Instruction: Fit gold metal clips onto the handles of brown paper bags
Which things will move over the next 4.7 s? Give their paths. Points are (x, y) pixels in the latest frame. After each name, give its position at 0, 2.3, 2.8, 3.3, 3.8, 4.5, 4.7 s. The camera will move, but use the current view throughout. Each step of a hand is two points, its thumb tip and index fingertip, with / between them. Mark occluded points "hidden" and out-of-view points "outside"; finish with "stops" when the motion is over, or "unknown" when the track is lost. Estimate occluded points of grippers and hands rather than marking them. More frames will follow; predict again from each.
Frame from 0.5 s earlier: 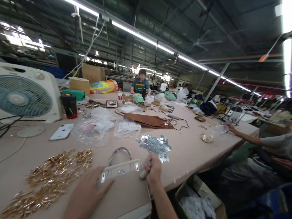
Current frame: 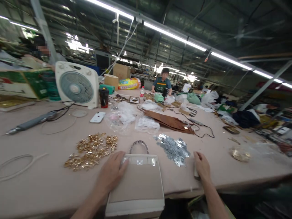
beige handbag: (136, 182) (131, 176) (137, 193) (136, 195) (136, 194) (139, 191) (139, 190)
cream sticker strip: hidden outside (122, 184) (107, 189) stops
left hand: (126, 161)/(125, 154) outside (136, 179)/(136, 185) (142, 181)/(142, 183) (141, 182)/(140, 184) (141, 179)/(142, 182) (142, 180)/(142, 182)

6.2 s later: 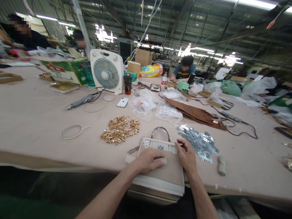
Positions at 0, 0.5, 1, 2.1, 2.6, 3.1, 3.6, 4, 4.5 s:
left hand: (164, 165)/(167, 162) (159, 169)/(166, 144) (160, 169)/(167, 149) (158, 164)/(158, 166) (158, 163)/(158, 165) (158, 165)/(157, 166) (158, 164)/(157, 165) (158, 164)/(157, 165) (157, 160)/(159, 161)
right hand: (178, 144)/(178, 142) (161, 164)/(159, 156) (161, 164)/(157, 160) (161, 165)/(159, 164) (176, 160)/(175, 159) (160, 146)/(159, 148) (159, 145)/(158, 146) (159, 144)/(160, 138) (163, 142)/(161, 139)

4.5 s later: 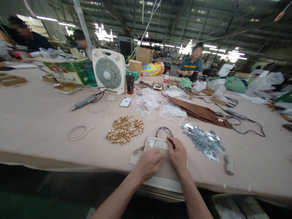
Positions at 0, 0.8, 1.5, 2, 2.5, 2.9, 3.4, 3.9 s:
left hand: (164, 159)/(165, 161) (158, 162)/(163, 143) (159, 162)/(164, 149) (159, 161)/(158, 163) (156, 157)/(156, 161) (160, 166)/(158, 166) stops
right hand: (169, 141)/(167, 138) (162, 161)/(160, 156) (164, 161)/(161, 161) (163, 162)/(160, 161) (166, 167)/(164, 168) (165, 148)/(164, 145) (152, 141)/(151, 142) (150, 142)/(150, 141)

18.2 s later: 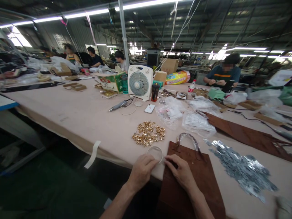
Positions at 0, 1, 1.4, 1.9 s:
left hand: (155, 165)/(160, 162) (164, 163)/(165, 164) stops

